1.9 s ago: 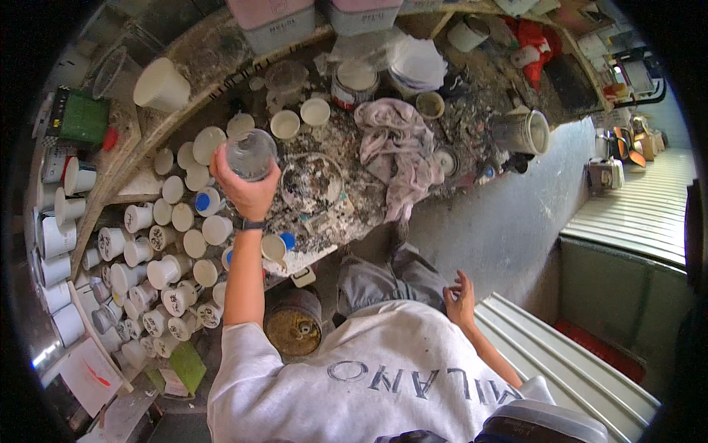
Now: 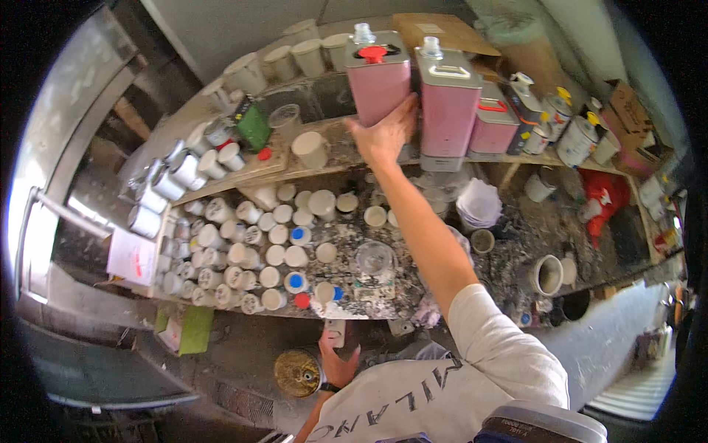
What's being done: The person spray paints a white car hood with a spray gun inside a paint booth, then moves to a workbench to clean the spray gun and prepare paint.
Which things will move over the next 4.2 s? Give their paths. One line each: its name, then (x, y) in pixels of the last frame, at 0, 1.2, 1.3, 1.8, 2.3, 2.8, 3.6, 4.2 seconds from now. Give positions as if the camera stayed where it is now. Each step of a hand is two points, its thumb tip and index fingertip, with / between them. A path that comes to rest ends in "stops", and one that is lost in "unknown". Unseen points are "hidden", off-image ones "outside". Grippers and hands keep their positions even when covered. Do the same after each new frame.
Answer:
large pink metal can: (379, 83) (423, 95) (425, 99) (420, 100) (414, 100) (510, 243) (489, 322) (482, 328)
left hand: (358, 351)/(330, 331) (384, 60)/(391, 43) (332, 67)/(338, 49) (288, 153)/(290, 140) (303, 175)/(294, 160) (405, 227)/(408, 195) (417, 321)/(420, 305) (399, 327)/(394, 311)
right hand: (348, 121)/(415, 95) (372, 121)/(438, 101) (373, 122)/(439, 101) (367, 124)/(440, 103) (370, 125)/(442, 103) (460, 310)/(524, 260) (460, 364)/(511, 309) (458, 368)/(515, 316)

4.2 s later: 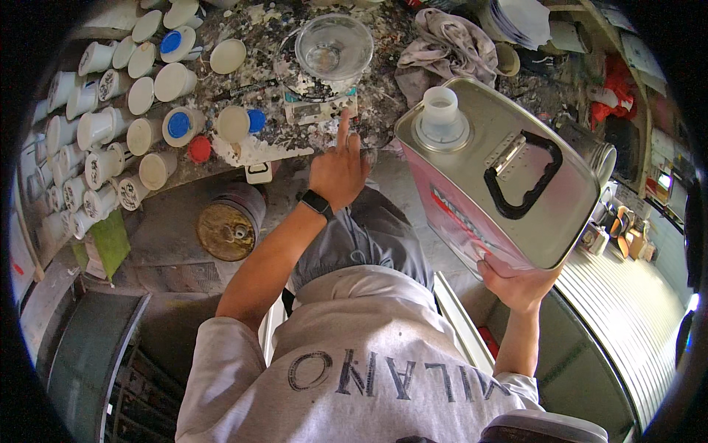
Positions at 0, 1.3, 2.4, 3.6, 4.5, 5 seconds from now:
large pink metal can: (492, 183) (486, 197) (475, 202) (465, 200) (464, 197) (513, 177)
left hand: (361, 161)/(351, 135) (363, 172)/(352, 153) (353, 150)/(347, 138) (350, 169)/(343, 156) (337, 149)/(333, 139) (447, 278)/(412, 157)
right hand: (485, 263)/(571, 210) (482, 268)/(564, 214) (471, 272)/(554, 222) (468, 274)/(545, 215) (465, 274)/(544, 216) (498, 282)/(617, 217)

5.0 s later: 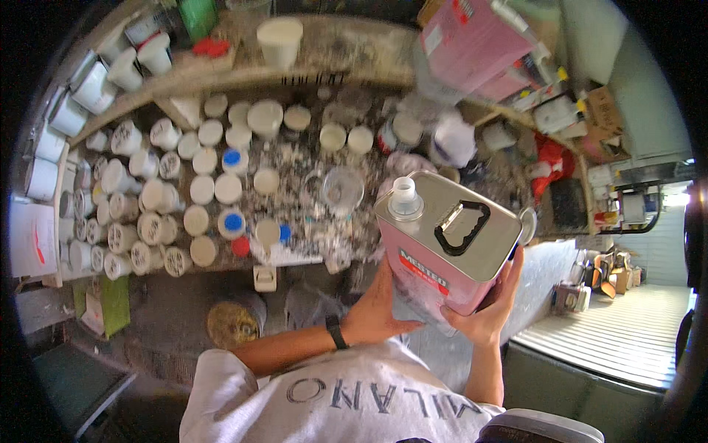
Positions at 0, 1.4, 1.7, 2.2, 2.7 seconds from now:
clear plastic mixing cup: (342, 189) (342, 189) (381, 165) stops
large pink metal can: (445, 249) (390, 48) stops
paint-splattered round scale pan: (326, 194) (326, 194) (325, 198) (220, 178) (209, 196)
teal digital scale: (326, 223) (326, 223) (326, 223) (326, 223) (330, 193)
left hand: (420, 324)/(388, 252) (301, 198)/(292, 185) (301, 201)/(293, 201) (188, 201)/(191, 199) (189, 222)/(184, 220)
right hand: (448, 306)/(518, 245) (338, 224)/(378, 172) (365, 182)/(410, 155) (361, 210)/(403, 182) (316, 212)/(359, 182)

